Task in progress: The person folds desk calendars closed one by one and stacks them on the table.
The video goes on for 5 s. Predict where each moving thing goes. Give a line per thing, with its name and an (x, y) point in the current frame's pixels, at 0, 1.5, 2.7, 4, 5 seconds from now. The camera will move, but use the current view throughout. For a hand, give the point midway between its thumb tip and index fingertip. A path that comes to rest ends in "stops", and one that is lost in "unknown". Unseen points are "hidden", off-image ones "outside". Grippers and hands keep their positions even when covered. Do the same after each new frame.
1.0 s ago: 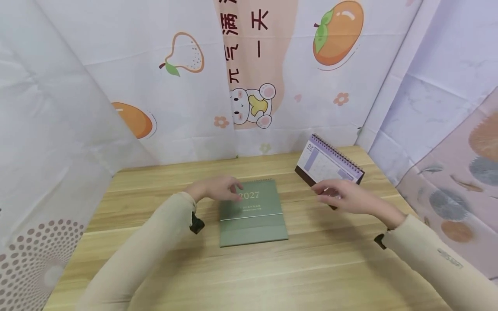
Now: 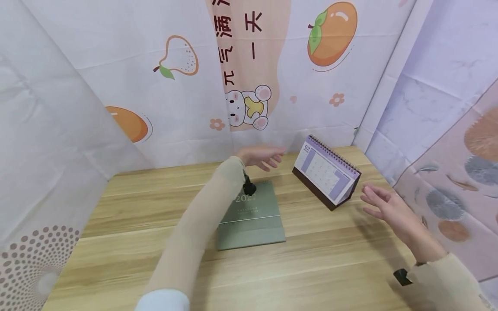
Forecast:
left hand: (284, 152) (312, 139) (316, 140) (315, 134) (315, 134)
right hand: (369, 189) (352, 181) (350, 180) unknown

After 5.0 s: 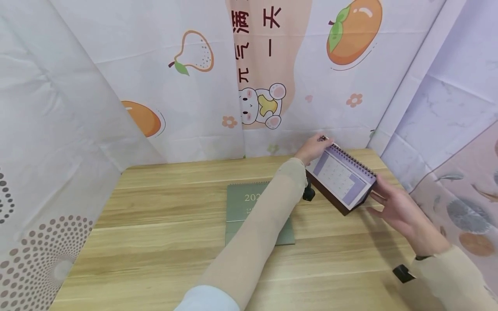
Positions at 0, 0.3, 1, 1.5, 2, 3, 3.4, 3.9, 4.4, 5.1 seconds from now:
right hand: (376, 177) (374, 174) (373, 167) (373, 166) unknown

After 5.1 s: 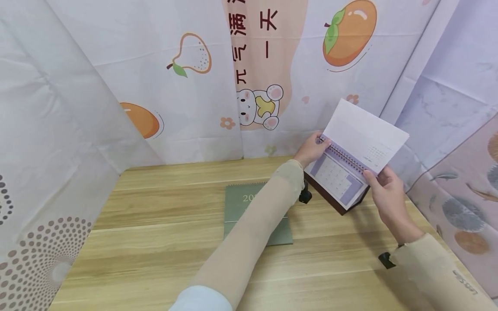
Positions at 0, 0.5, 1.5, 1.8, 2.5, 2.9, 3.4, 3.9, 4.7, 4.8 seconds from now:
left hand: (327, 136) (328, 133) (318, 128) (313, 124) (313, 126) (311, 136) (311, 141) (309, 148) (309, 155) (309, 156)
right hand: (366, 165) (365, 165) (365, 166) (365, 166) (364, 169) (365, 171) (372, 168) (363, 169) (356, 176) (356, 177)

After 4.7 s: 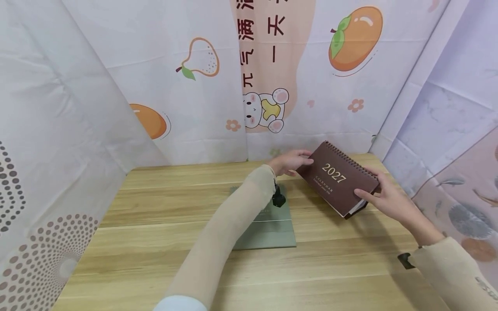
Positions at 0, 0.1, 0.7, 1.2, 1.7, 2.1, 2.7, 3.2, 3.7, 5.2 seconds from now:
left hand: (314, 158) (314, 159) (315, 159) (318, 160) (316, 159) (318, 154) (323, 155) (323, 158) (319, 164) (320, 171)
right hand: (360, 180) (361, 180) (362, 182) (362, 186) (368, 185) (375, 196) (360, 208) (359, 210) (359, 210) (353, 219)

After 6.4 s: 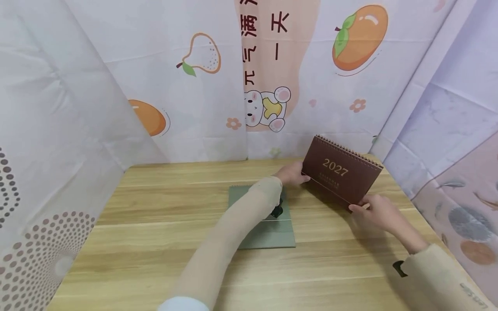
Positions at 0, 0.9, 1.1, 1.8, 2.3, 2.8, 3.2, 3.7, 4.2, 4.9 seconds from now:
brown 2027 spiral desk calendar: (340, 172) (292, 162) (277, 164) (258, 168) stops
left hand: (309, 171) (258, 180) (243, 186) (221, 195) (221, 194) stops
right hand: (354, 211) (323, 192) (311, 193) (294, 194) (295, 193) stops

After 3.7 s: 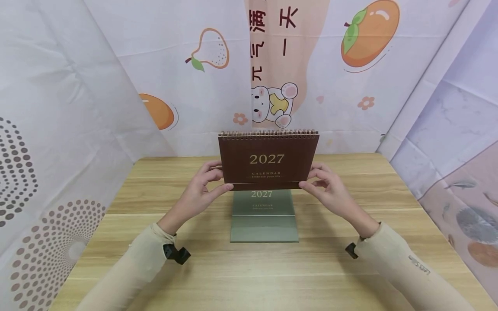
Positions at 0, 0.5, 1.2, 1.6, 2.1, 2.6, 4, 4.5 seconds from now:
brown 2027 spiral desk calendar: (267, 162) (267, 162) (265, 162) (265, 162) (266, 162) (266, 165) (264, 170) (265, 173)
left hand: (228, 187) (229, 185) (229, 186) (230, 184) (232, 183) (231, 181) (228, 180) (227, 176)
right hand: (302, 186) (301, 186) (301, 187) (303, 189) (300, 184) (300, 182) (299, 176) (303, 171)

